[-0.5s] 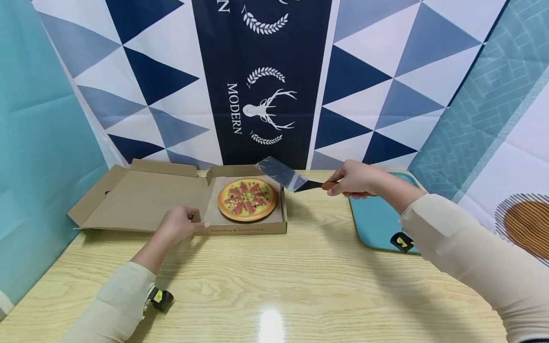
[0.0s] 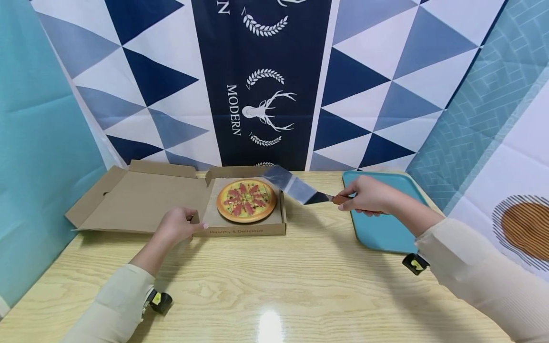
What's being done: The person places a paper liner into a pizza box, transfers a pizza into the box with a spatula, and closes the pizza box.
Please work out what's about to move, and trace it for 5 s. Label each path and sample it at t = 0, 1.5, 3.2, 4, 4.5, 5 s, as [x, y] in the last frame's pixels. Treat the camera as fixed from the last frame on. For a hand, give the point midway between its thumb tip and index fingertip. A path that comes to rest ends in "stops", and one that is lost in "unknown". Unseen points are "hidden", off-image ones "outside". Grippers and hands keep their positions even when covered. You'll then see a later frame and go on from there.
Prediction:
metal spatula with wooden handle: [309, 194] [379, 207] [416, 219] [418, 219] [432, 224] [432, 224]
left hand: [211, 220] [208, 220] [208, 220] [209, 219] [204, 217] [193, 213]
right hand: [347, 204] [409, 224] [442, 238] [438, 219] [390, 205] [352, 201]

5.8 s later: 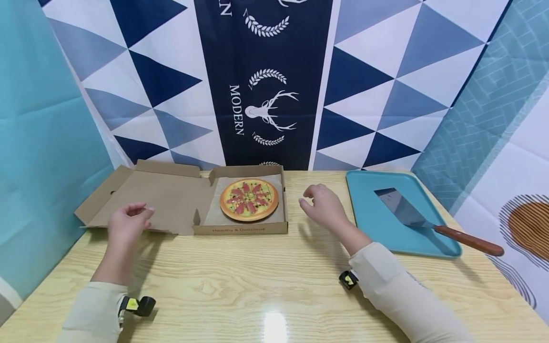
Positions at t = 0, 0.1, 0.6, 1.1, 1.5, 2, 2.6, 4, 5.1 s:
brown cardboard pizza box: [206, 201] [206, 201] [206, 201] [206, 201] [206, 200] [206, 200] [206, 201] [211, 197] [219, 197]
left hand: [160, 207] [155, 208] [126, 223] [111, 223] [112, 220] [115, 205] [115, 202] [146, 177] [161, 172]
right hand: [312, 199] [308, 198] [299, 196] [297, 190] [294, 194] [293, 195] [293, 197] [301, 217] [318, 213]

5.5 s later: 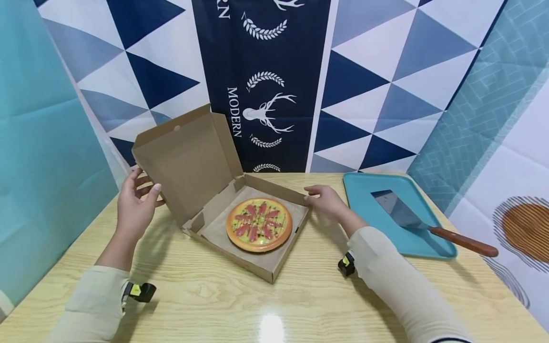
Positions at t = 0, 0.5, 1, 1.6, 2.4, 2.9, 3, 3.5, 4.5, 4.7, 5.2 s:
brown cardboard pizza box: [216, 199] [218, 198] [225, 197] [241, 194] [260, 191] [270, 190] stops
left hand: [159, 175] [163, 174] [175, 171] [194, 162] [217, 151] [232, 146] [234, 146] [238, 145] [243, 146] [243, 143] [243, 130]
right hand: [315, 194] [318, 203] [326, 215] [335, 225] [342, 236] [344, 242] [343, 243] [337, 247] [336, 163] [330, 142] [315, 126]

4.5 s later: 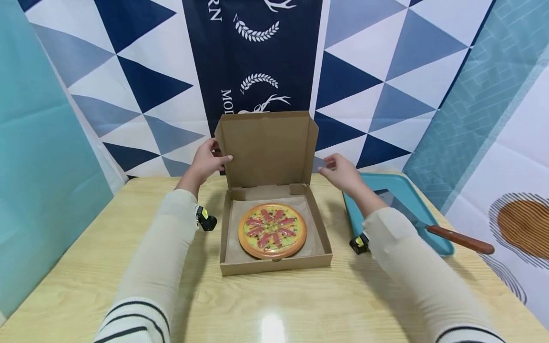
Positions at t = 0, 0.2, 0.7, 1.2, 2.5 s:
left hand: [237, 148] [238, 145] [237, 132] [235, 128] unknown
right hand: [331, 164] [325, 143] [309, 126] [311, 120] unknown

